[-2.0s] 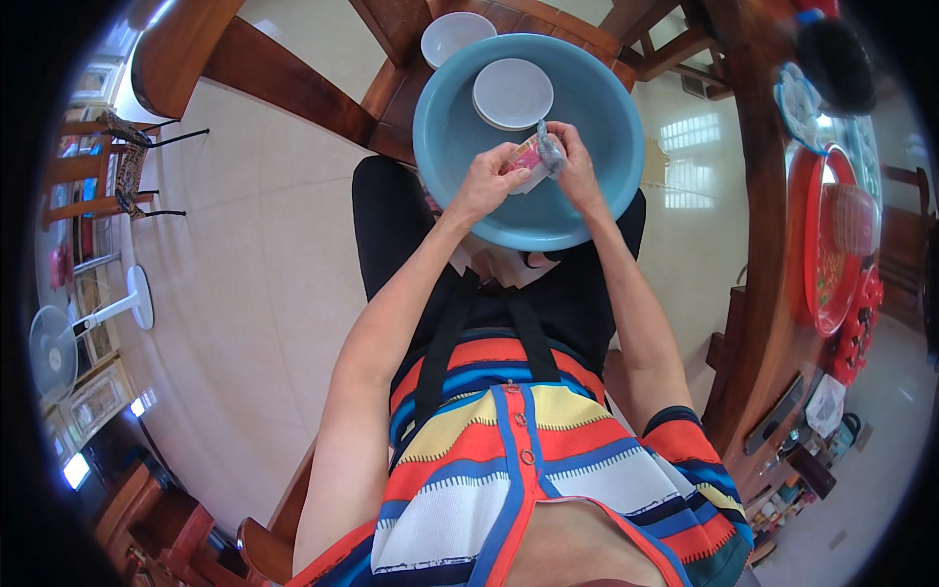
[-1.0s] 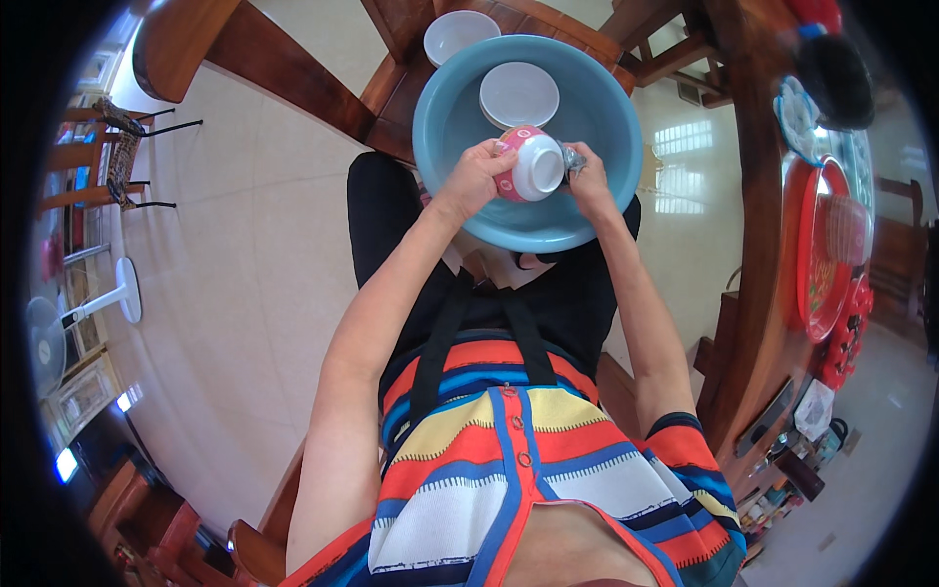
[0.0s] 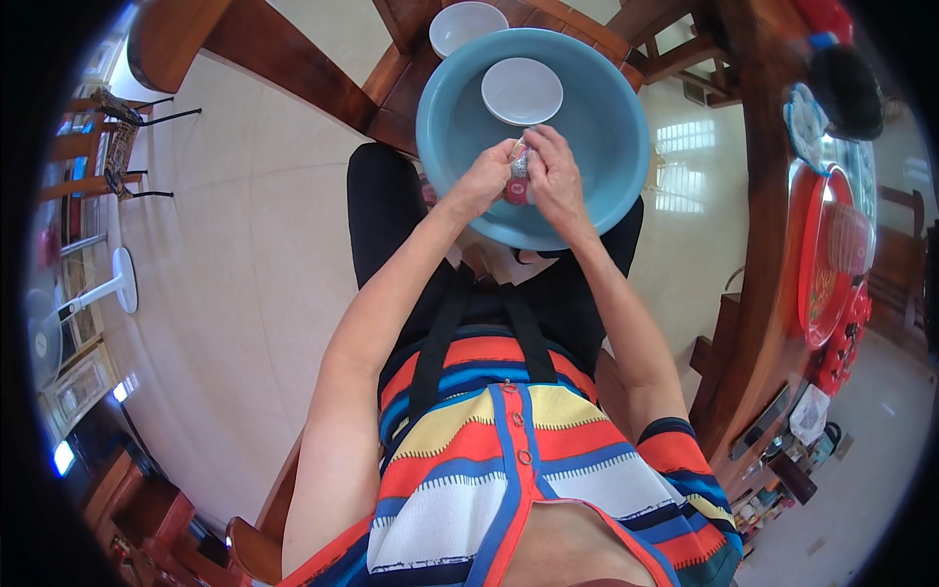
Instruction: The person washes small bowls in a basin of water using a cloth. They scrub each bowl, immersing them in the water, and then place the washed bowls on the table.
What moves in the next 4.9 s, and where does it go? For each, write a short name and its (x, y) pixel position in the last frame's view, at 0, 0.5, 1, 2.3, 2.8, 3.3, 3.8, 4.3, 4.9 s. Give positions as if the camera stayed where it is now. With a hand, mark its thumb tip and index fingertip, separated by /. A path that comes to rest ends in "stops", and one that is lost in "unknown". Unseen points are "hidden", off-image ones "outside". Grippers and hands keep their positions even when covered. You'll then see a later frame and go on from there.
pink and white patterned bowl: (519, 176) (523, 181) (532, 178) (528, 86) stops
pink and white patterned bowl: (468, 28) (468, 28) (468, 28) (468, 28) (465, 31) (438, 14) (491, 152) (532, 170) (535, 174)
gray dishcloth: (521, 160) (522, 163) (560, 146) (542, 163) (539, 162) (539, 161) (542, 158) (559, 143) (533, 157)
left hand: (531, 158)/(539, 153) (528, 160)/(536, 154) (529, 161)/(538, 152) (443, 31)/(423, 27) (428, 38)/(422, 31) (403, 24)/(392, 11) (477, 146)/(484, 128) (526, 149)/(520, 135) (525, 148)/(521, 147)
right hand: (535, 149)/(533, 134) (534, 152)/(523, 136) (571, 139)/(564, 138) (546, 155)/(545, 152) (543, 158)/(541, 156) (543, 157)/(540, 154) (543, 157)/(543, 150) (550, 144)/(561, 140) (533, 164)/(531, 148)

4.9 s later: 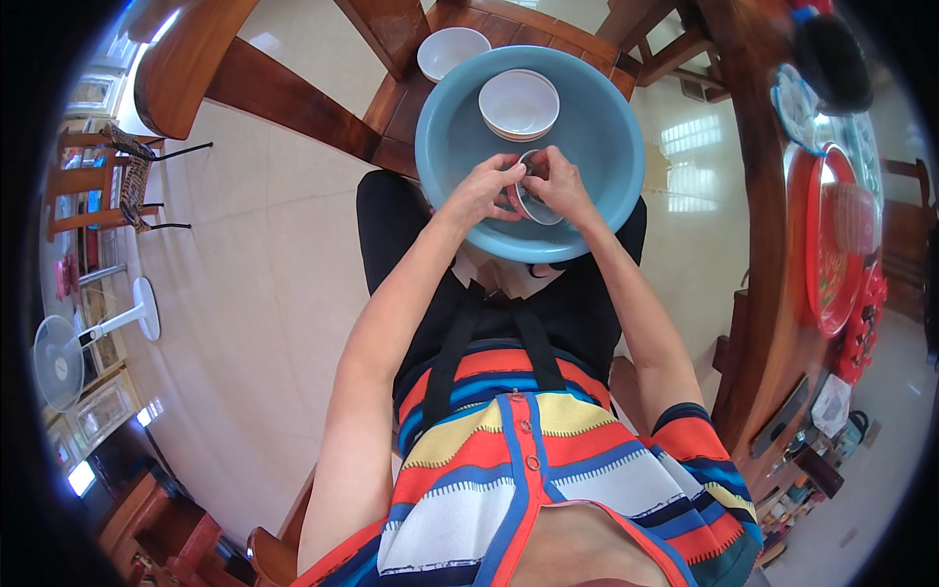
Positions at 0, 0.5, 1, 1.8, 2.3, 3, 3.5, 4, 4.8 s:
pink and white patterned bowl: (537, 188) (531, 182) (532, 175) (533, 175) (532, 177) (534, 175) (537, 186) (523, 174) (517, 181)
gray dishcloth: (534, 172) (535, 172) (536, 173) (533, 183) (533, 186) (536, 167) (543, 168) (562, 164) (520, 166)
left hand: (523, 164)/(521, 163) (525, 164)/(518, 163) (525, 165)/(518, 159) (522, 166)/(513, 156) (522, 165)/(513, 156) (525, 164)/(519, 162) (535, 191)/(540, 170) (523, 188)/(526, 172) (525, 178)/(530, 172)
right hand: (534, 178)/(531, 163) (536, 178)/(532, 163) (532, 182)/(531, 161) (534, 199)/(526, 189) (536, 192)/(526, 183) (526, 181)/(526, 159) (546, 179)/(546, 161) (568, 158)/(572, 149) (532, 174)/(534, 143)

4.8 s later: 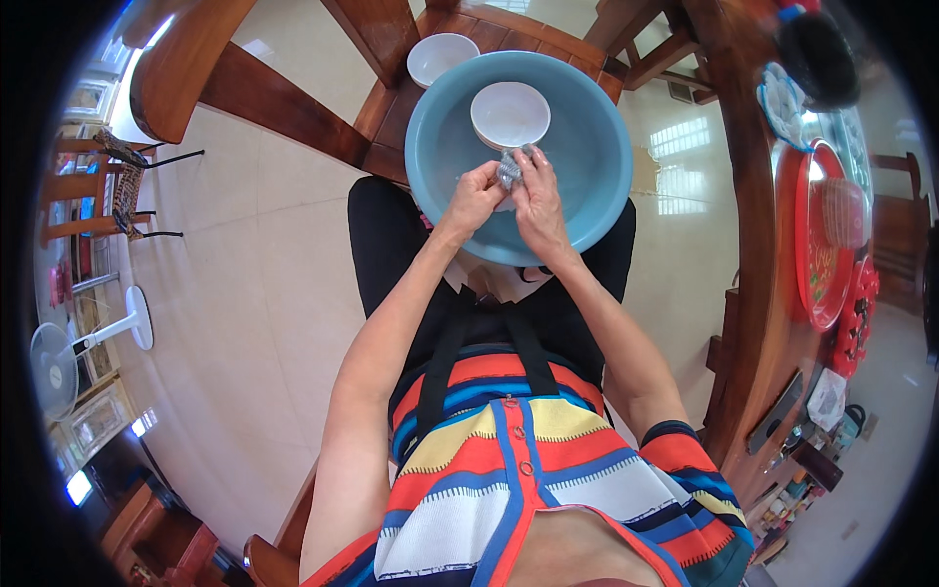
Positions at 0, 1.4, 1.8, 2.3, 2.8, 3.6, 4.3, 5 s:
pink and white patterned bowl: (506, 185) (498, 164) (514, 177) (514, 182) (524, 190) (502, 182) (496, 183) (485, 169)
gray dishcloth: (509, 170) (492, 172) (512, 171) (509, 166) (535, 143) (516, 146) (529, 164) (523, 167)
left hand: (514, 182)/(519, 176) (489, 163)/(501, 152) (519, 182)/(530, 171) (523, 194)/(533, 186) (504, 187)/(517, 179) (482, 169)/(494, 154) (468, 166)/(486, 156) (446, 166)/(473, 157)
right hand: (521, 178)/(523, 147) (501, 187)/(501, 152) (517, 184)/(515, 149) (527, 174)/(522, 146) (540, 155)/(530, 135) (513, 164)/(513, 137) (529, 170)/(527, 148) (529, 170)/(539, 147)

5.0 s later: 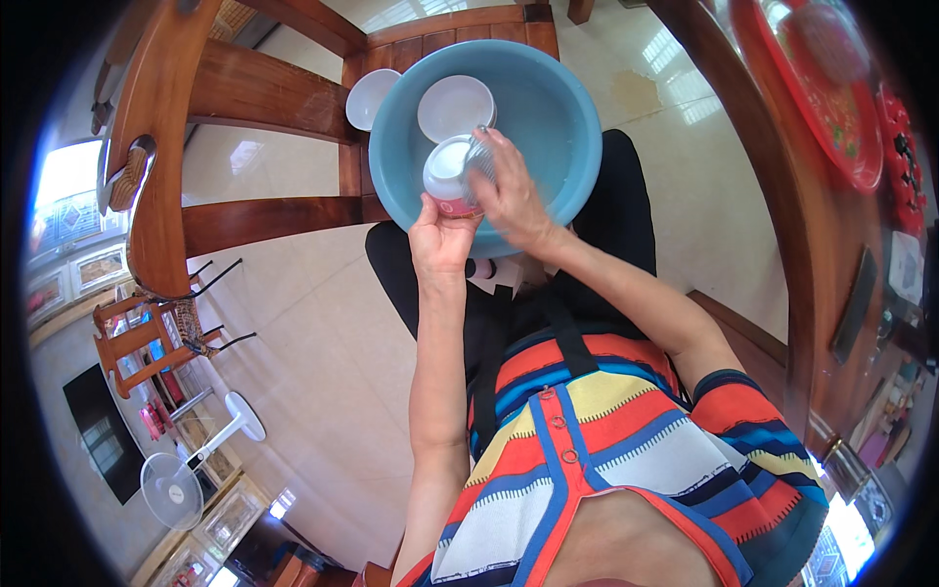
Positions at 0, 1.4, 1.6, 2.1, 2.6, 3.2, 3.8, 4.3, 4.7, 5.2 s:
pink and white patterned bowl: (458, 176) (472, 189) (474, 189) (474, 184) (455, 178) (459, 111) stops
pink and white patterned bowl: (374, 98) (374, 98) (374, 98) (374, 98) (374, 98) (374, 98) (374, 98) (374, 98) (378, 99) (344, 107)
gray dishcloth: (478, 161) (460, 158) (470, 153) (497, 136) (469, 158) (529, 166) stops
left hand: (421, 192)/(443, 170) (483, 206)/(475, 176) (480, 203)/(475, 182) (435, 198)/(442, 174) (454, 185)/(449, 164) (473, 134)/(474, 112) (434, 119)/(422, 109) (373, 110)/(351, 118) (361, 122)/(347, 121) (331, 133)/(316, 129)
right hand: (482, 162)/(485, 135) (464, 170)/(458, 150) (469, 174)/(464, 148) (498, 135)/(477, 137) (472, 169)/(463, 130) (539, 169)/(534, 155) (540, 171)/(538, 159) stops

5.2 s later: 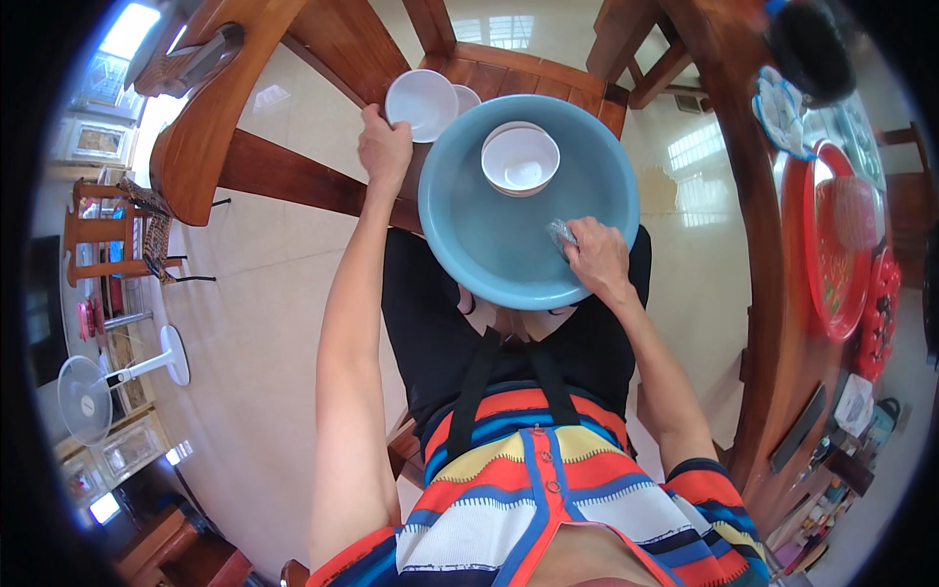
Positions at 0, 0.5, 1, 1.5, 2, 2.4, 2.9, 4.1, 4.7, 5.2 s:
pink and white patterned bowl: (421, 106) (504, 238) (537, 237) (535, 246) (541, 254) (530, 251) (530, 246) (527, 231) stops
gray dishcloth: (560, 235) (566, 232) (535, 229) (543, 240) (525, 223) (526, 226) (543, 218) (532, 245) (541, 240) (552, 224)
left hand: (392, 124)/(377, 112) (479, 228)/(480, 204) (523, 221)/(512, 216) (530, 237)/(513, 222) (524, 247)/(533, 223) (538, 241)/(525, 214) (534, 228)/(526, 211) (517, 212)/(514, 205) (519, 212)/(514, 205) (524, 219)/(510, 202)
right hand: (568, 241)/(572, 232) (572, 240)/(574, 227) (531, 230)/(532, 205) (548, 244)/(549, 234) (537, 227)/(533, 208) (544, 222)/(539, 211) (550, 218)/(553, 208) (533, 251)/(521, 242) (542, 243)/(531, 233) (555, 234)/(547, 217)

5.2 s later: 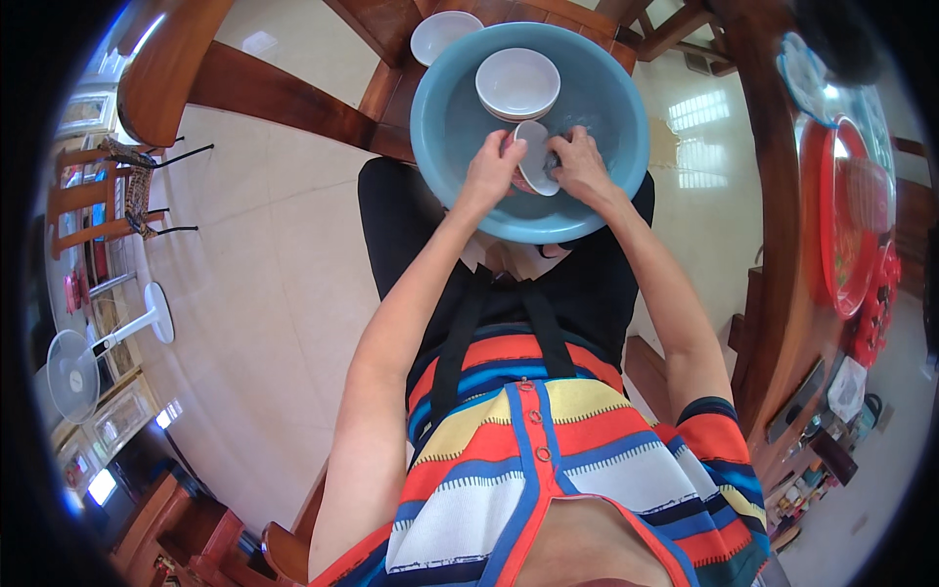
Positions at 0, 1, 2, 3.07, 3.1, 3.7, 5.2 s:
gray dishcloth: (553, 158) (532, 154) (568, 138) (553, 148) (553, 148) (544, 144) (542, 154)
left hand: (525, 148)/(509, 131) (529, 170)/(536, 157) (539, 175)/(549, 163) (490, 138)/(512, 137) (492, 139)/(514, 137) (517, 142)/(537, 142) (517, 147)/(528, 150)
right hand: (555, 169)/(548, 151) (528, 155)/(533, 142) (567, 128)/(562, 127) (556, 143)/(569, 130) (552, 146)/(567, 131) (539, 139)/(547, 120) (553, 170)/(542, 142)

